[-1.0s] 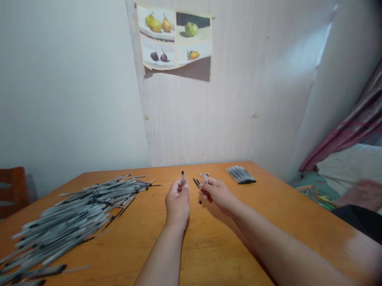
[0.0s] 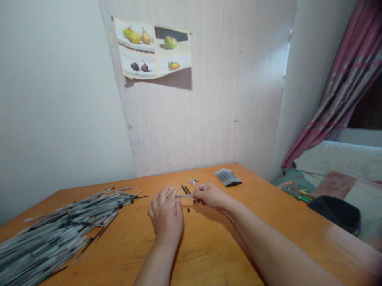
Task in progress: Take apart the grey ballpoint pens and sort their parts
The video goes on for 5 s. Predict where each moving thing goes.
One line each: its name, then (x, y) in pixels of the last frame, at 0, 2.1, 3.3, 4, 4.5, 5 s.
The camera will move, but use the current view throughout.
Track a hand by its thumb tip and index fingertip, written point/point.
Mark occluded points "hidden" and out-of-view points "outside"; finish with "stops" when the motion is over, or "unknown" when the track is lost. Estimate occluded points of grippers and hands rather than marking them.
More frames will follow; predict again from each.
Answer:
left hand: (175, 200)/(177, 191) (176, 200)/(176, 195) (176, 201)/(176, 194) (148, 201)/(147, 197) (141, 207)/(142, 204) (147, 206)/(149, 203)
right hand: (194, 197)/(196, 200) (232, 180)/(229, 181) (216, 188)/(217, 188) (213, 196)/(212, 195) (192, 200)/(191, 200) (171, 203)/(172, 203)

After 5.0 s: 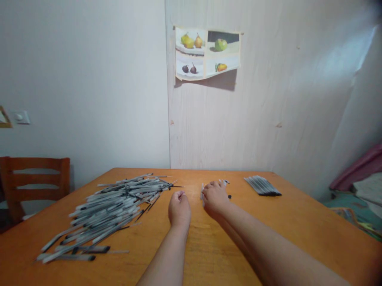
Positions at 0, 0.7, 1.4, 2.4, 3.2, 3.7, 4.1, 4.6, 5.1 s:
translucent grey pen barrel: (197, 193) (190, 193) (186, 188) (197, 191) stops
small black end cap: (228, 202) (228, 202) (228, 202) (228, 202) (228, 203) (221, 204) (212, 206) stops
left hand: (184, 194)/(184, 192) (183, 195)/(185, 192) (182, 197)/(180, 191) (198, 195)/(199, 191) stops
right hand: (205, 196)/(205, 197) (194, 191)/(198, 192) (189, 195)/(192, 196) (223, 186)/(224, 190) (232, 204)/(235, 205) (226, 207)/(229, 209) (232, 203)/(233, 204) stops

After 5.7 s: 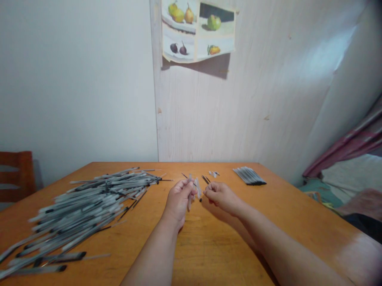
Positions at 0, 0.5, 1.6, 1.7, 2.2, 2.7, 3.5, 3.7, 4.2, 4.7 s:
translucent grey pen barrel: (190, 193) (187, 192) (188, 195) (188, 195) (195, 207) (197, 210) (199, 211) (199, 211) (198, 209) (198, 207)
thin black ink refill: (193, 184) (188, 185) (223, 169) (225, 168) (227, 174) (219, 181) (212, 187) (208, 191) (201, 198) hidden
left hand: (194, 183)/(195, 182) (187, 182)/(188, 180) (190, 184)/(192, 182) (191, 184)/(193, 183) (203, 196)/(205, 196) (207, 199)/(208, 201) (208, 199)/(210, 200) (208, 199)/(210, 200) (205, 196)/(209, 195) (204, 194)/(207, 193)
right hand: (205, 193)/(209, 198) (199, 194)/(202, 197) (236, 165)/(237, 166) (238, 165)/(240, 166) (238, 166)/(238, 166) (231, 168)/(231, 167) (220, 173)/(220, 171) (214, 176)/(216, 174) (207, 183)/(207, 187) (207, 184)/(205, 189)

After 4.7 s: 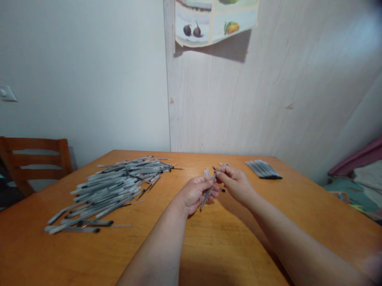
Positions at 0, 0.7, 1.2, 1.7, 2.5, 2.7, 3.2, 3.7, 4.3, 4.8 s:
translucent grey pen barrel: (208, 194) (204, 189) (201, 187) (201, 188) (198, 185) (198, 185) (199, 186) (203, 190) stops
small black end cap: (224, 189) (224, 189) (224, 189) (224, 189) (224, 189) (224, 189) (222, 189) (220, 168) (218, 170) (217, 171)
left hand: (215, 183)/(218, 182) (209, 178)/(211, 177) (205, 177)/(207, 176) (206, 178)/(208, 176) (202, 175)/(203, 173) (202, 175)/(203, 174) (205, 176)/(206, 175) (212, 180)/(213, 179) (214, 181)/(216, 180) (215, 182)/(215, 181)
right hand: (218, 173)/(215, 178) (242, 162)/(238, 160) (238, 175)/(238, 178) (236, 176)/(236, 178) unknown

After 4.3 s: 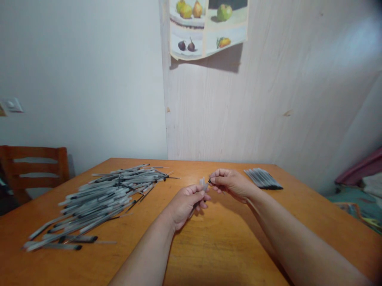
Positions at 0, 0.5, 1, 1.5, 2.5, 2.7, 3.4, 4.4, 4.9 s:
right hand: (212, 181)/(212, 181) (210, 183)/(211, 183) (210, 183)/(210, 183) (209, 184)/(211, 185) (208, 184)/(212, 188) (209, 184)/(214, 190) (209, 182)/(211, 187) stops

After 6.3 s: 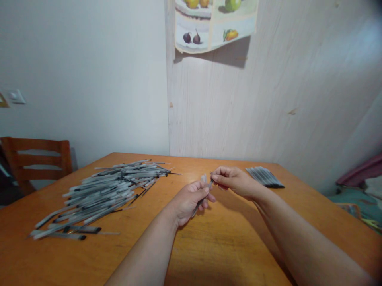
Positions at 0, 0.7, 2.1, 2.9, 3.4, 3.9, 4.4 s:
translucent grey pen barrel: (202, 199) (202, 198) (203, 198) (201, 191) (204, 199) (203, 199) (202, 193)
right hand: (213, 178)/(214, 183) (214, 177)/(212, 180) (213, 174)/(213, 179) (206, 170)/(210, 179) (213, 171)/(208, 176) (207, 169)/(212, 178) (211, 166)/(206, 172)

